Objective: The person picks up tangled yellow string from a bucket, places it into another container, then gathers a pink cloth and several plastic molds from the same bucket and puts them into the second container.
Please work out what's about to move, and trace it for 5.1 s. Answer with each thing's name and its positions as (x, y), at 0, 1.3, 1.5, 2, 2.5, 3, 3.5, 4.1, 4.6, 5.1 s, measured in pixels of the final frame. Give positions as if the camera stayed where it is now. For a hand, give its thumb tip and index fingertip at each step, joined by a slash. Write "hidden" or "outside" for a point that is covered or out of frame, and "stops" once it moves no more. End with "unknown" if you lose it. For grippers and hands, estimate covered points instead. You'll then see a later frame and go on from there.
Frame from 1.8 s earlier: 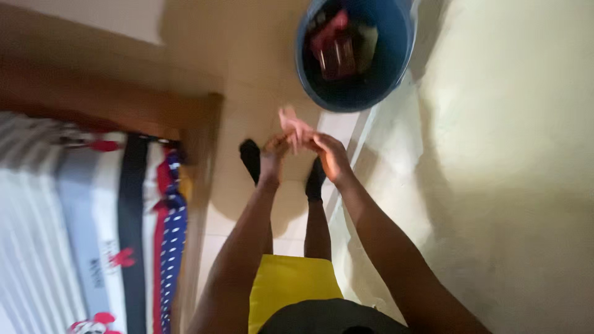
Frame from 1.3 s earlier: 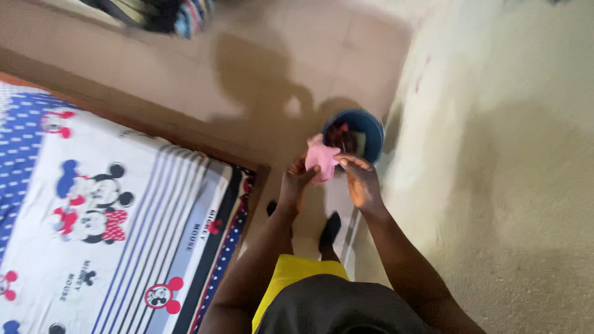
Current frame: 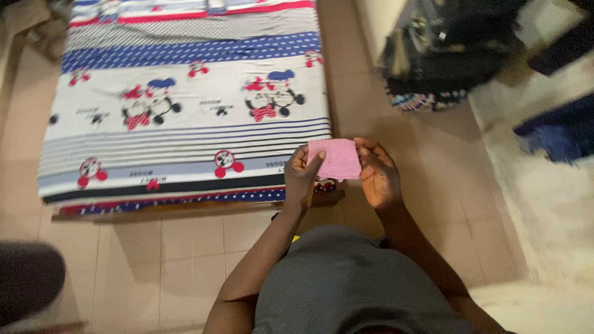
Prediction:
pink cloth: (334, 159) (80, 230) (41, 250) outside outside outside outside outside outside outside
left hand: (322, 153)/(323, 151) (62, 241)/(45, 233) (14, 268)/(12, 257) outside outside outside outside outside outside outside
right hand: (365, 152)/(359, 141) (76, 220)/(76, 212) (35, 239)/(38, 236) outside outside outside outside outside outside outside

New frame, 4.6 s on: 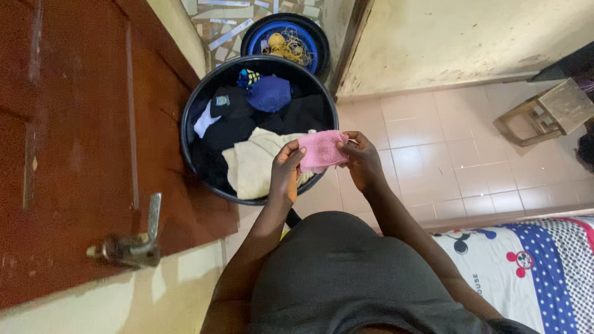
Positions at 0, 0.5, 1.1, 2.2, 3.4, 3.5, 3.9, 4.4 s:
pink cloth: (323, 149) (310, 113) (311, 96) (302, 123) (313, 130) (313, 130) hidden hidden
left hand: (305, 150)/(304, 142) (297, 119)/(297, 114) (301, 110)/(294, 105) (312, 136)/(297, 125) (228, 219)/(206, 198) (225, 250)/(199, 229) outside outside
right hand: (340, 144)/(339, 136) (324, 106)/(323, 102) (318, 89)/(316, 85) (319, 122)/(302, 120) (227, 139)/(214, 166) (216, 166)/(204, 195) (202, 298)/outside outside

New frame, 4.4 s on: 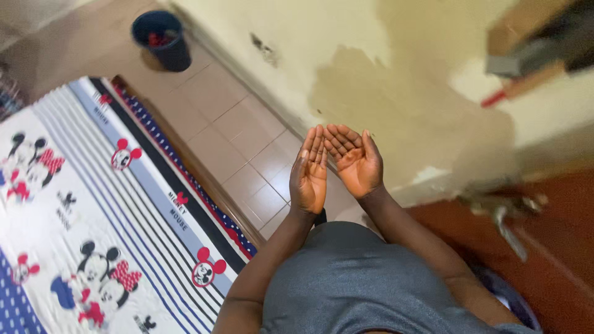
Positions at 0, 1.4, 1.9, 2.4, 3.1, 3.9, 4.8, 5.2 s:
left hand: (304, 152)/(313, 130) (147, 37)/(151, 23) (95, 28)/(100, 20) outside outside outside (136, 5)/(141, 9) (153, 32)/(156, 34)
right hand: (368, 131)/(340, 128) (203, 9)/(178, 14) outside/(124, 7) outside outside outside outside (153, 27)/(153, 32)

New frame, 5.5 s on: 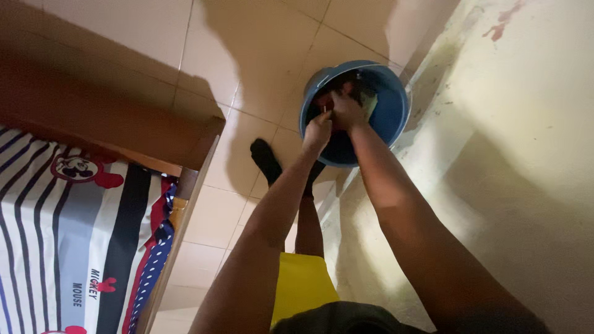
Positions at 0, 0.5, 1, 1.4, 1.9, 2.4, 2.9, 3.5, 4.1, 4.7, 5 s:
red plastic mold tray: (333, 96) (346, 98) (325, 146) (217, 270) outside outside outside outside outside outside outside
left hand: (329, 119)/(330, 109) (321, 139)/(322, 128) (284, 166)/(291, 152) (165, 258)/(177, 242) outside outside outside outside outside outside outside
right hand: (326, 111)/(332, 96) (358, 121)/(355, 115) (353, 208)/(355, 199) outside outside outside outside outside outside outside outside

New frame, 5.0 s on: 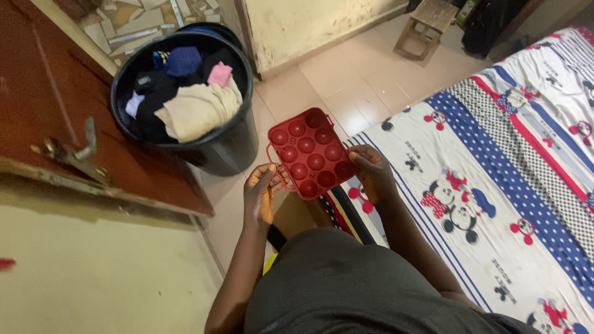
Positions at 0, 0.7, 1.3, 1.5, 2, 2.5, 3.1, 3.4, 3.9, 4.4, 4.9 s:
red plastic mold tray: (311, 154) (259, 84) (259, 3) outside outside outside outside outside (187, 28) (201, 45) (194, 39)
left hand: (271, 166)/(277, 166) (223, 91)/(229, 94) (231, 17)/(235, 20) (235, 5)/(239, 10) outside outside outside outside/(153, 2) (186, 37)/(182, 41) (205, 52)/(202, 58) (207, 48)/(208, 49)
right hand: (354, 153)/(350, 151) (293, 81)/(292, 83) outside outside outside outside outside outside (194, 14)/(194, 15) (200, 29)/(199, 30) (196, 30)/(197, 33)

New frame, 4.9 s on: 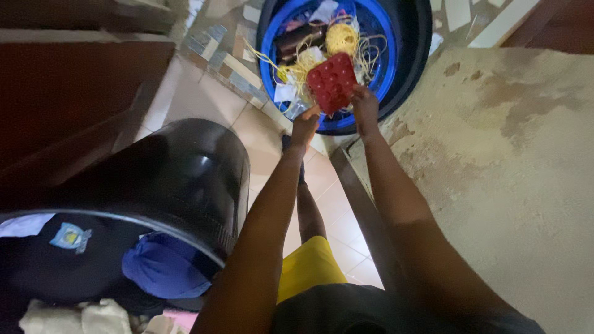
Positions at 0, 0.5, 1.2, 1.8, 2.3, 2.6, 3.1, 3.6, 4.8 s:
red plastic mold tray: (332, 83) (331, 105) (331, 105) (331, 105) hidden hidden hidden hidden hidden
left hand: (321, 114)/(325, 107) (282, 124)/(295, 98) outside outside outside outside outside outside outside
right hand: (349, 89)/(346, 85) (359, 103)/(329, 94) outside outside outside outside outside outside outside

